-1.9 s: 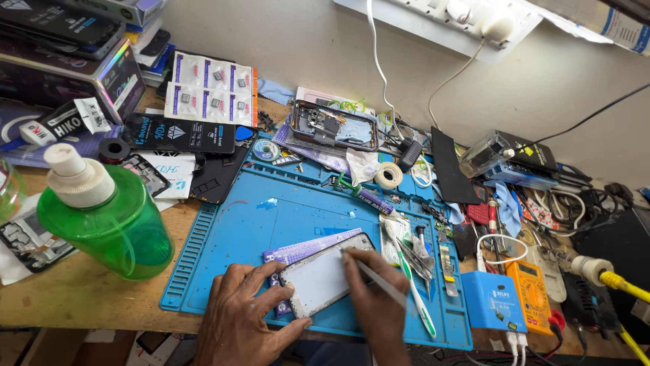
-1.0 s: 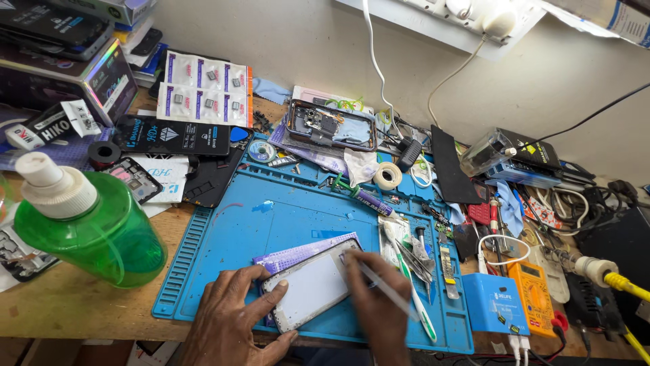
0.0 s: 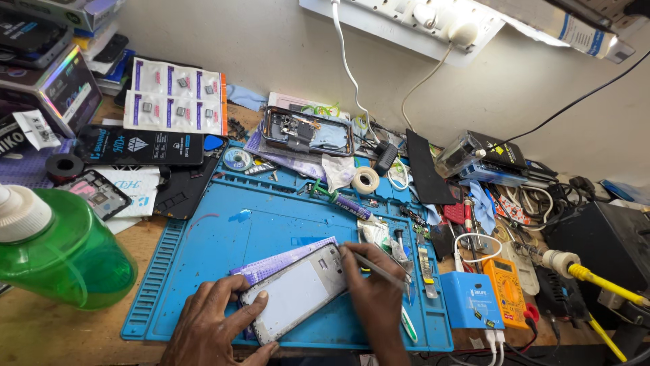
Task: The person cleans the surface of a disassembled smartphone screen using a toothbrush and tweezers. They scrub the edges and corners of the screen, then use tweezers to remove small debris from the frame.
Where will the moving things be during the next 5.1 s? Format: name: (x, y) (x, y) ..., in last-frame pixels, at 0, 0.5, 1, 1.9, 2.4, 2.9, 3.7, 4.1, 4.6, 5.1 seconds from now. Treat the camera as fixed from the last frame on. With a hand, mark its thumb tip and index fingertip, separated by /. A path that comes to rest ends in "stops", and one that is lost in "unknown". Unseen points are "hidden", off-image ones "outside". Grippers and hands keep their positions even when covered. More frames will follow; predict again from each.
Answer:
purple patterned sheet: (279, 262) (279, 262) (279, 262) (279, 262) (279, 262) (279, 262) (279, 262) (279, 262) (279, 262) (311, 255)
slim metal tweezers: (378, 270) (374, 286) (371, 287) (377, 281) (381, 240) (369, 245) (384, 253) (365, 240) (375, 255) (391, 278)
left hand: (270, 352)/(262, 303) (270, 349)/(262, 301) (269, 349)/(262, 302) (267, 350)/(262, 303) (272, 349)/(260, 303) (271, 351)/(261, 303) (273, 347)/(264, 298) (270, 348)/(263, 300) (272, 349)/(262, 302) (290, 333)/(310, 285)
right hand: (338, 262)/(338, 255) (340, 261)/(341, 252) (337, 261)/(341, 252) (341, 260)/(342, 253) (338, 239)/(341, 235) (337, 243)/(337, 239) (347, 244)/(348, 238) (331, 242)/(331, 237) (342, 247)/(341, 241) (348, 266)/(350, 258)

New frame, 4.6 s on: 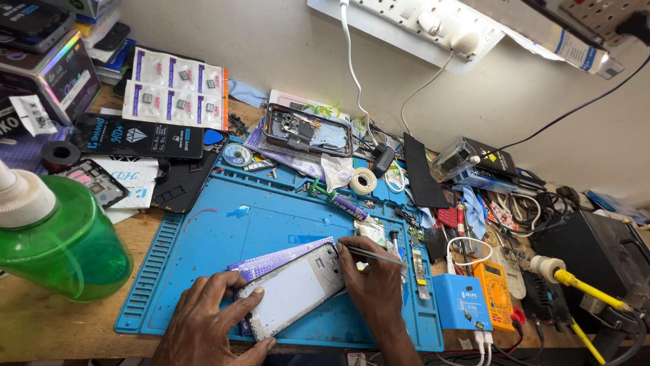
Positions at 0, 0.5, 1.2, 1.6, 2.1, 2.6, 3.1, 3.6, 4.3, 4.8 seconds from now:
smartphone screen frame: (290, 290) (299, 300) (298, 294) (298, 291) (295, 289) (298, 289) (295, 290) (315, 296) (308, 290) (303, 292)
purple patterned sheet: (276, 258) (310, 253) (318, 252) (324, 250) (324, 250) (324, 250) (324, 250) (326, 251) (331, 253) (330, 256)
slim metal tweezers: (374, 255) (389, 279) (387, 295) (388, 294) (383, 294) (387, 283) (386, 282) (386, 303) (385, 312) (391, 302)
left hand: (266, 346)/(257, 298) (286, 331)/(307, 283) (297, 320)/(313, 279) (296, 314)/(311, 282) (292, 313)/(311, 280) (290, 310)/(306, 285) (290, 314)/(312, 279) (297, 324)/(285, 293) (300, 313)/(306, 285) (296, 314)/(315, 278)
right hand: (341, 246)/(340, 240) (347, 265)/(348, 258) (346, 276)/(348, 268) (344, 276)/(346, 265) (341, 274)/(342, 265) (345, 271)/(345, 261) (345, 271)/(346, 262) (344, 277)/(345, 265) (344, 285)/(345, 271) (347, 281)/(347, 270)

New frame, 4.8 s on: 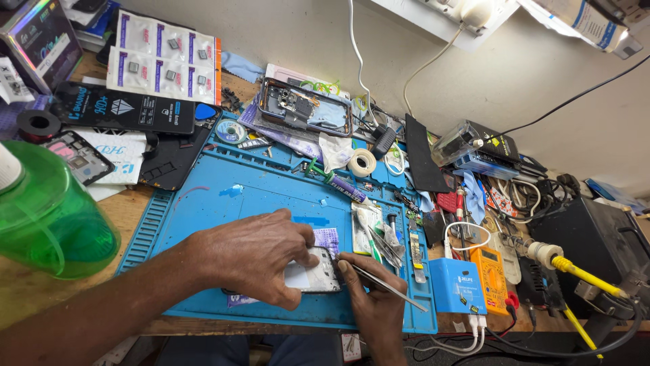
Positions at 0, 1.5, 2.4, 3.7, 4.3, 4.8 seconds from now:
purple patterned sheet: (325, 238) (322, 232) (324, 233) (326, 235) (322, 229) (316, 223)
slim metal tweezers: (386, 286) (376, 293) (381, 279) (382, 280) (380, 296) (372, 295)
left hand: (288, 297)/(309, 261) (279, 304)/(286, 276) (280, 299)/(300, 269) (279, 302)/(301, 269) (275, 304)/(296, 268) (280, 300)/(287, 268)

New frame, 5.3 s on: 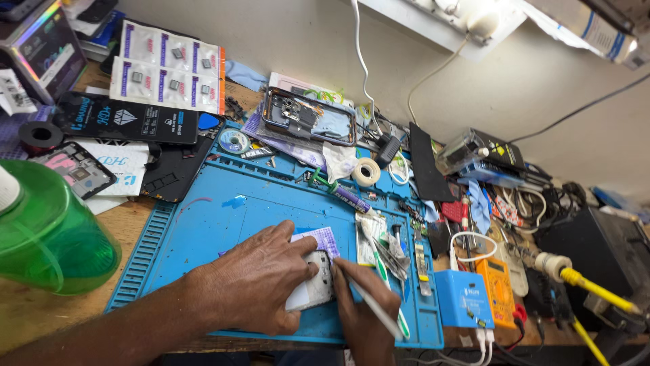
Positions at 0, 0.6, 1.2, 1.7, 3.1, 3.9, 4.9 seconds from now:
smartphone screen frame: (297, 288) (294, 284) (295, 282) (293, 282) (301, 270) (300, 270) (279, 278)
purple patterned sheet: (320, 238) (320, 238) (320, 238) (320, 238) (315, 294) (313, 295) (279, 309)
slim metal tweezers: (374, 305) (374, 302) (377, 290) (376, 270) (367, 286) stops
white and green toothbrush: (383, 270) (383, 270) (383, 270) (383, 270) (369, 264) (353, 255) (275, 258)
left hand: (281, 318)/(294, 283) (278, 312)/(291, 283) (282, 310)/(296, 278) (281, 311)/(305, 269) (286, 322)/(302, 249) (283, 317)/(304, 232) (262, 336)/(248, 215)
right hand: (337, 275)/(342, 264) (337, 269)/(339, 257) (339, 266)/(341, 255) (341, 259)/(342, 250) (372, 283)/(360, 248) (361, 278)/(347, 247) (290, 293)/(265, 264)

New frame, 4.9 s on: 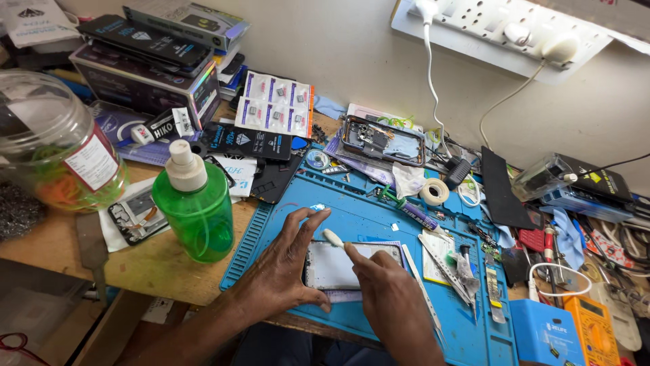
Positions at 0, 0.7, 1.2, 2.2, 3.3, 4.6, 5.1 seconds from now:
smartphone screen frame: (347, 267) (357, 265) (352, 268) (349, 267) (360, 265) (365, 265) (360, 271)
purple patterned sheet: (345, 296) (374, 241) (376, 241) (366, 240) (381, 236) (388, 237) (378, 240)
slim metal tweezers: (422, 292) (422, 292) (422, 292) (422, 292) (422, 292) (487, 348) (453, 309)
white and green toothbrush: (345, 249) (366, 286) (425, 257) (407, 258) (479, 271) stops
left hand: (330, 316)/(326, 212) (328, 309)/(328, 215) (333, 303)/(337, 234) (328, 295)/(331, 239) (345, 301)/(346, 249) (375, 307)/(387, 261) (362, 307)/(379, 271)
right hand: (355, 287)/(335, 258) (388, 300)/(370, 274) (431, 296)/(422, 264) (419, 316)/(408, 276) (433, 306)/(440, 283) (464, 358)/(454, 337) (402, 295)/(406, 278)

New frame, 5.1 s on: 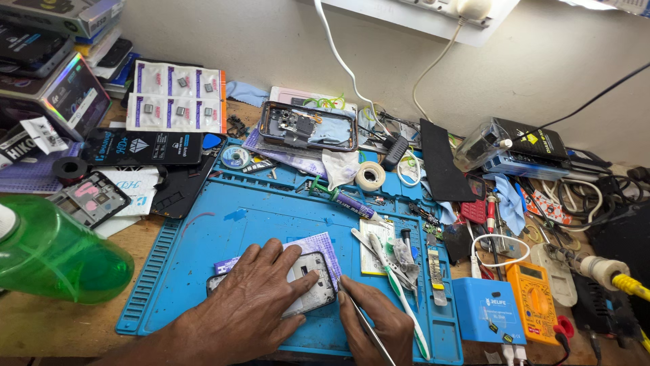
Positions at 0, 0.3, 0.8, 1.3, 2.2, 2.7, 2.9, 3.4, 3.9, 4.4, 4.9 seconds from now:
slim metal tweezers: (370, 329) (363, 321) (363, 321) (360, 321) (347, 323) (345, 327) (348, 328) (350, 330) (351, 333) stops
right hand: (341, 300)/(344, 281) (333, 289)/(334, 271) (331, 282)/(333, 266) (329, 283)/(332, 266) (326, 290)/(329, 269) stops

